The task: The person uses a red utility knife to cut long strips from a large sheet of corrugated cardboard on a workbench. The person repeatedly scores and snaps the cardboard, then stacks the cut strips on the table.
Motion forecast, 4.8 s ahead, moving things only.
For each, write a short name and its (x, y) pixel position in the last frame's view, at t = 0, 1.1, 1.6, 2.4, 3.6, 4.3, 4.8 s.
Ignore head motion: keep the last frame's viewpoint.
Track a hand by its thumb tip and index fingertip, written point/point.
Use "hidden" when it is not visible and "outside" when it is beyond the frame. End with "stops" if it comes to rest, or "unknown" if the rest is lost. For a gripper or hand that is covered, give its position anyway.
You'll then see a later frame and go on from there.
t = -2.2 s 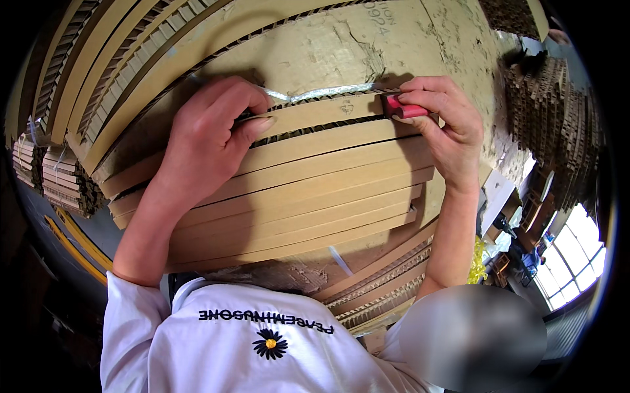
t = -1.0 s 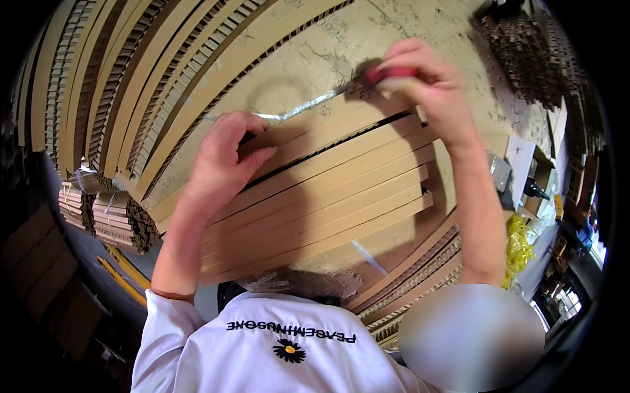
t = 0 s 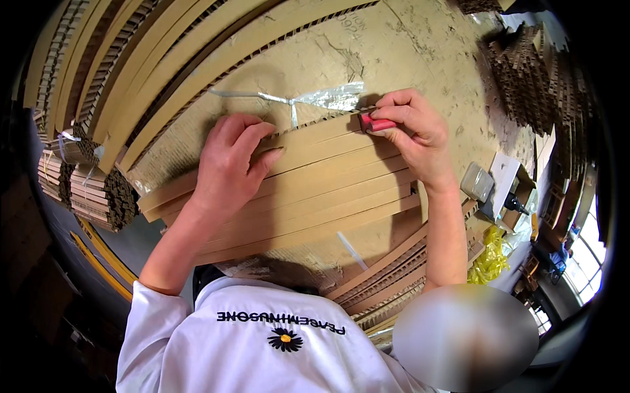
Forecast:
red and black hand stamp: (375, 121) (374, 121) (376, 120) (341, 152) (344, 149) (368, 176) (350, 173)
long cardboard strip: (293, 177) (293, 177) (293, 177) (293, 177) (289, 161) (295, 160) (295, 160)
left hand: (271, 149)/(270, 130) (274, 147)/(271, 134) (274, 140)/(267, 139) (206, 57)/(199, 33) (274, 161)/(273, 151) (280, 172)/(277, 153) (279, 173)/(278, 152)
right hand: (378, 129)/(378, 117) (376, 127)/(374, 114) (379, 127)/(374, 114) (344, 159)/(339, 145) (344, 157)/(340, 138) (368, 182)/(368, 169) (350, 182)/(350, 165)

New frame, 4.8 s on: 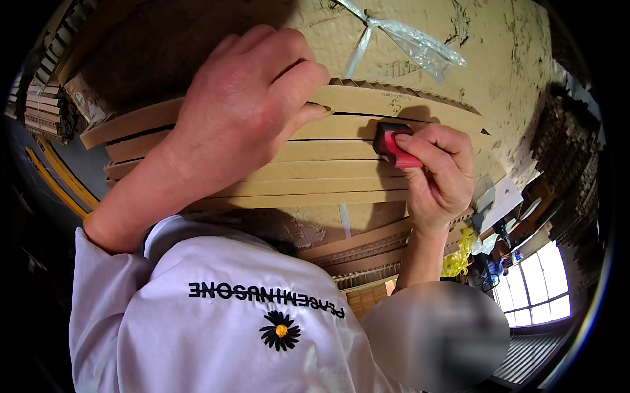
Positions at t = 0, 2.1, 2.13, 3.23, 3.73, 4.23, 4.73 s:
red and black hand stamp: (397, 144) (404, 167) (415, 172) (332, 170) (337, 168) (353, 191) (331, 185)
set of long cardboard strips: (307, 175) (281, 188) (281, 187) (274, 185) stops
left hand: (299, 110)/(313, 81) (264, 151)/(263, 144) (264, 150)/(264, 143) (273, 162)/(274, 153) (274, 158)/(274, 153) (280, 157)/(275, 153) (279, 155)/(276, 150)
right hand: (391, 154)/(404, 137) (387, 175)/(400, 167) (403, 179)/(419, 171) (339, 175)/(334, 165) (343, 174)/(336, 163) (350, 193)/(355, 187) (330, 191)/(332, 182)

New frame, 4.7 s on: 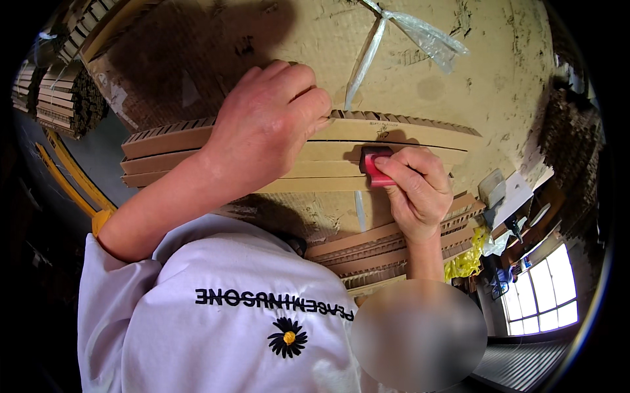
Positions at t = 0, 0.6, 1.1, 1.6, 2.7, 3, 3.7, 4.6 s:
red and black hand stamp: (378, 166) (378, 159) (435, 162) (371, 175) (369, 161) (368, 159) (355, 186) (348, 186)
set of long cardboard strips: (313, 156) (306, 154) (304, 154) (301, 151) (294, 141) (286, 143) (281, 144) (298, 143)
left hand: (317, 123)/(315, 115) (268, 154)/(279, 113) (266, 145)/(281, 101) (269, 151)/(294, 109) (267, 188)/(284, 175) (265, 191)/(283, 175) (268, 197)/(282, 185) (259, 182)/(268, 127)
right hand: (374, 175)/(381, 161) (386, 168)/(382, 151) (420, 170)/(431, 158) (373, 179)/(376, 172) (369, 165)/(375, 159) (372, 162)/(377, 153) (356, 194)/(358, 188) (349, 191)/(355, 189)

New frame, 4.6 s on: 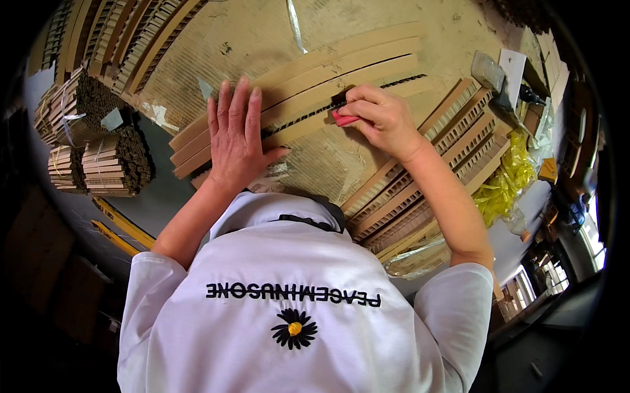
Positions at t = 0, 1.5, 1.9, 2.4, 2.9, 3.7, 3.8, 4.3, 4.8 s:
red and black hand stamp: (344, 115) (399, 208) (432, 235) (427, 204) (361, 152) (372, 172) (333, 163) (391, 192) (401, 187)
bunch of honeycomb cardboard strips: (423, 172) (423, 172) (423, 172) (406, 177) (343, 110) (337, 113) (334, 107) (345, 103) (339, 108)
long cardboard strip: hidden hidden hidden (410, 171) (341, 98) (281, 3) outside (240, 22) (240, 22)
right hand: (348, 120)/(348, 113) (402, 211)/(405, 204) (436, 239)/(441, 230) (426, 206)/(432, 197) (372, 155)/(374, 146) (376, 176)/(378, 165) (338, 163)/(336, 152) (394, 189)/(402, 180) (406, 189)/(406, 183)

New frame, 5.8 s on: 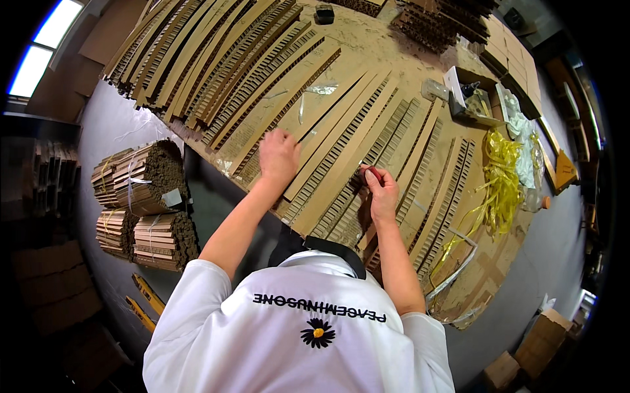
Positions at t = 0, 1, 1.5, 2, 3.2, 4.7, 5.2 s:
red and black hand stamp: (365, 174) (401, 182) (390, 181) (377, 165) (349, 200) (351, 184) (363, 184)
left hand: (299, 148)/(294, 147) (366, 215)/(365, 206) (362, 214)/(362, 210) (309, 169)/(307, 163) (314, 173)/(307, 161) (321, 182)/(316, 173) (320, 202)/(318, 198)
right hand: (369, 172)/(367, 170) (407, 180)/(404, 179) (393, 177)/(392, 177) (378, 158)/(376, 158) (349, 199)/(349, 192) (357, 180)/(354, 180) (369, 180)/(366, 181)

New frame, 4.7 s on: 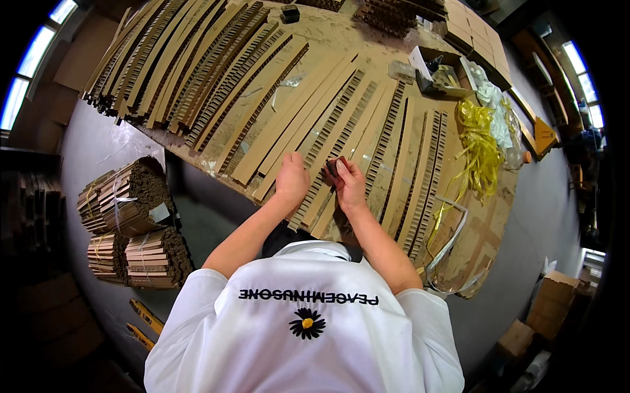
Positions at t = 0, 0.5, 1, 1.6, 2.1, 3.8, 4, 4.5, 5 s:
red and black hand stamp: (335, 167) (346, 164) (347, 160) (382, 182) (388, 186) (410, 251) (409, 252) (398, 236) (391, 213)
long cardboard strip: (420, 177) (420, 177) (420, 177) (420, 177) (420, 177) (395, 183) (388, 176) (393, 170) (393, 170)
left hand: (305, 171)/(300, 162) (306, 188)/(305, 185) (306, 196)/(301, 189) (327, 193)/(320, 189) (347, 211)/(345, 189) (382, 228)/(388, 228) (370, 217)/(378, 220) (356, 208)/(367, 207) (353, 202)/(359, 201)
right hand: (340, 162)/(337, 163) (352, 160)/(348, 161) (352, 155)/(349, 155) (389, 179)/(386, 179) (394, 183)/(390, 181) (417, 252)/(412, 249) (416, 252)/(410, 251) (400, 235)/(399, 232) (394, 210)/(392, 209)

